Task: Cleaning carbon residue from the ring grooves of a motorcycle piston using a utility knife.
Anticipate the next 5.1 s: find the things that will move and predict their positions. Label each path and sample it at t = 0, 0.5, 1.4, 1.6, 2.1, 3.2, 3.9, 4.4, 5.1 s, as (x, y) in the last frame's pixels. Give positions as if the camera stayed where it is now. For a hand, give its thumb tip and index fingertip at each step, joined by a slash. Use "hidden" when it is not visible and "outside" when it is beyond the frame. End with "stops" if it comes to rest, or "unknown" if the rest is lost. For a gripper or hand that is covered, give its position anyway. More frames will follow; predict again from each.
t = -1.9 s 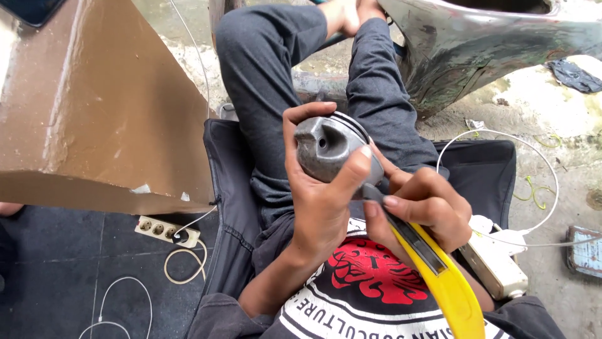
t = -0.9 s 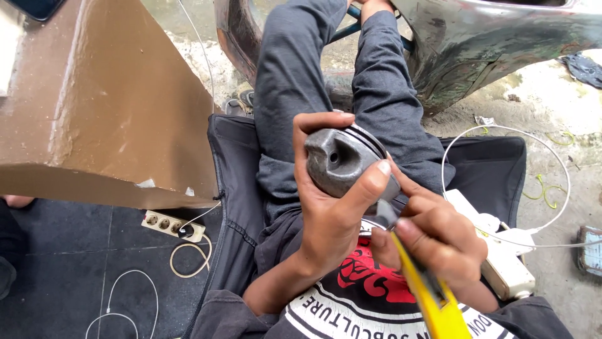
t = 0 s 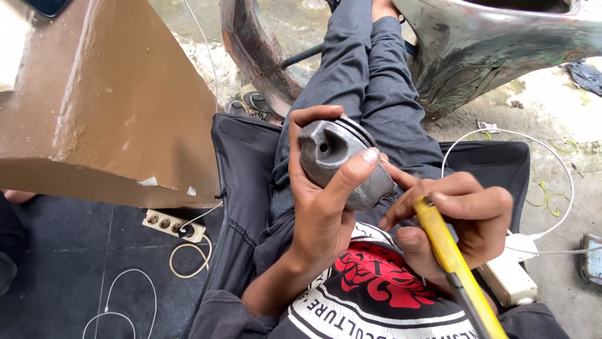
yellow and grey utility knife: (457, 271) (488, 288) (439, 282) (443, 278) (446, 277) (430, 281) (443, 273) (442, 275) (458, 264)
left hand: (370, 153)/(335, 118) (373, 144)/(339, 117) (344, 135)/(331, 119) (344, 135)/(329, 118) (344, 133)/(332, 117) (348, 131)/(336, 116) (345, 129)/(333, 115) (350, 129)/(338, 116) (352, 128)/(339, 114)
right hand: (408, 224)/(444, 202) (418, 236)/(441, 229) (374, 233)/(398, 228) (373, 232)/(399, 230) (375, 230)/(398, 227) (372, 229)/(392, 227) (376, 222)/(399, 219) (378, 223)/(403, 221) (387, 217)/(412, 213)

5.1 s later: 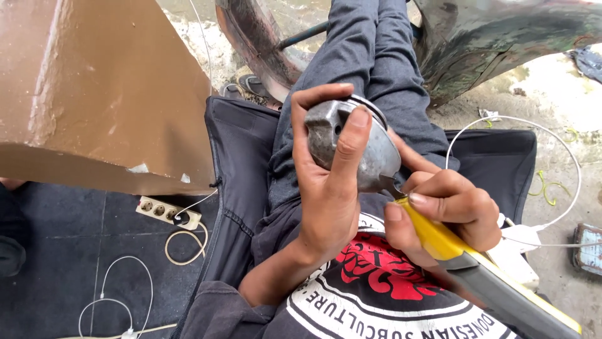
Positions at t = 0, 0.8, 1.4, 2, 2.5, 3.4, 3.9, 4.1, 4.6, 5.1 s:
yellow and grey utility knife: (470, 262) (486, 257) (490, 254) (475, 265) (470, 265) (473, 264) (474, 259) (489, 248) (490, 245) (486, 239)
left hand: (360, 113)/(345, 97) (383, 119)/(352, 92) (403, 137)/(358, 96) (404, 134)/(362, 98) (403, 133)/(361, 98) (400, 130)/(358, 96) stops
right hand: (393, 210)/(422, 207) (403, 213)/(438, 205) (406, 208)/(439, 205) (396, 210)/(430, 205) (390, 210)/(427, 206) (392, 213)/(425, 207) (398, 208)/(434, 206) (404, 198)/(438, 196) (407, 191)/(442, 192) (407, 187)/(440, 186)

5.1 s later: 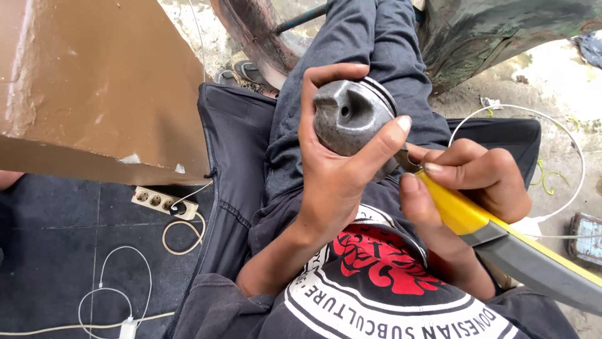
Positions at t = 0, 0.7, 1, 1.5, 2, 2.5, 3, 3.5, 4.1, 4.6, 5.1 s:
grey metal engine part: (357, 123) (354, 118) (358, 120) (356, 127) (359, 128) (368, 106) (372, 126) (321, 127) (337, 118) (351, 118) (382, 125)
yellow and grey utility knife: (493, 234) (499, 232) (502, 235) (496, 249) (481, 260) (522, 153) (488, 143) (402, 121) (407, 127) (441, 133) (472, 138)
left hand: (404, 118)/(361, 79) (404, 113)/(358, 72) (408, 115)/(362, 73) (388, 111)/(356, 76) (386, 108)/(356, 78) (342, 94)/(330, 59) (377, 78)/(373, 53) (280, 52)/(299, 60) (297, 55)/(326, 64) (325, 78)/(339, 87) unknown
right hand: (410, 179)/(444, 178) (410, 182)/(448, 183) (416, 181)/(452, 181) (406, 202)/(443, 192) (395, 207)/(430, 198) (462, 109)/(482, 116) (444, 104)/(438, 103) (362, 101)/(360, 87) (366, 92)/(349, 96) (394, 95)/(361, 89) (425, 98)/(404, 96)

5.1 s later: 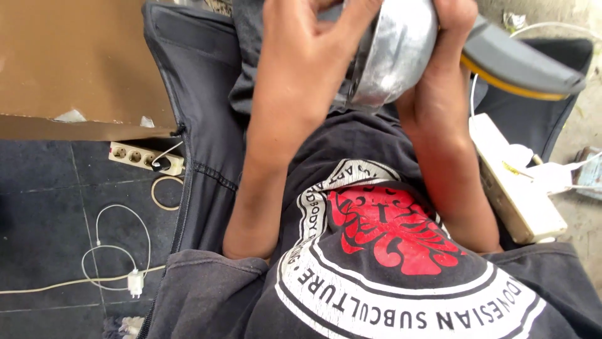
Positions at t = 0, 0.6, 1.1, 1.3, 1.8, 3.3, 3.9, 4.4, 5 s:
grey metal engine part: (389, 51) (461, 49) (471, 73) (435, 64) (293, 49) outside outside outside outside
yellow and grey utility knife: (517, 66) (581, 76) outside outside (565, 69) outside outside outside outside
right hand: (458, 3)/(422, 4) outside outside outside outside outside outside outside outside

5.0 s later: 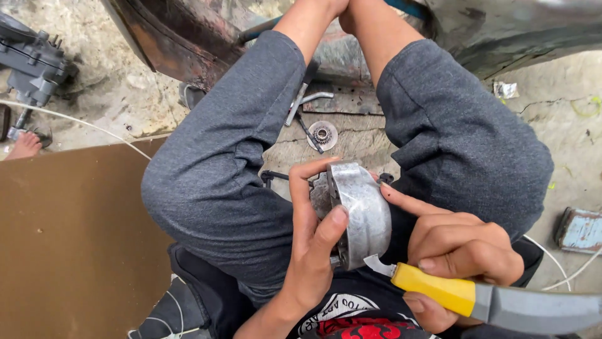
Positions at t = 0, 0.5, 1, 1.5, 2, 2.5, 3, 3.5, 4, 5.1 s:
grey metal engine part: (354, 214) (365, 203) (371, 209) (372, 212) (408, 257) (428, 259) (415, 279) (423, 320) outside (208, 259)
yellow and grey utility knife: (483, 301) (492, 268) (502, 255) (530, 240) (524, 239) (538, 268) outside outside outside hidden
left hand: (341, 209)/(336, 166) (353, 203)/(343, 161) (364, 216)/(343, 163) (390, 233)/(347, 172) (419, 281)/(403, 205) (408, 262)/(417, 220) (490, 63)/(452, 15) outside outside/(334, 239) unknown
right hand: (413, 294)/(434, 273) (433, 269)/(438, 247) (450, 253)/(454, 233) (514, 244)/(509, 218) (509, 245)/(512, 216) (494, 254)/(508, 228) outside outside unknown

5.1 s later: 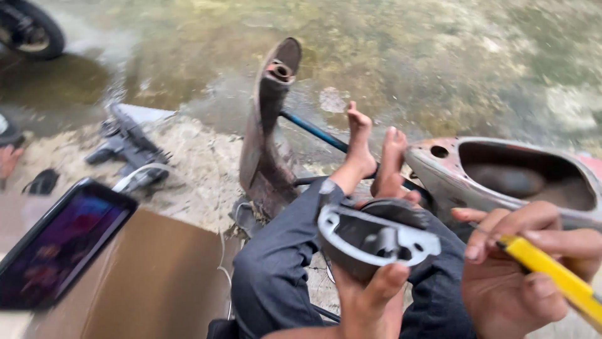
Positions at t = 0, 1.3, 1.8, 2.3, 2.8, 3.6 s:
grey metal engine part: (376, 235) (381, 309) (369, 308) (366, 314) (370, 316) (371, 320)
yellow and grey utility knife: (555, 277) (568, 306) (483, 289) (461, 282) outside outside
left hand: (408, 267)/(381, 194) (365, 113)/(351, 108) (354, 107)/(349, 104) (346, 106)/(350, 104) (351, 101)/(351, 100) (357, 95)/(349, 98)
right hand: (544, 273)/(537, 245) (507, 287)/(543, 278) (434, 274)/(469, 269) (435, 272)/(474, 277) (389, 126)/(396, 131) (400, 120)/(411, 127)

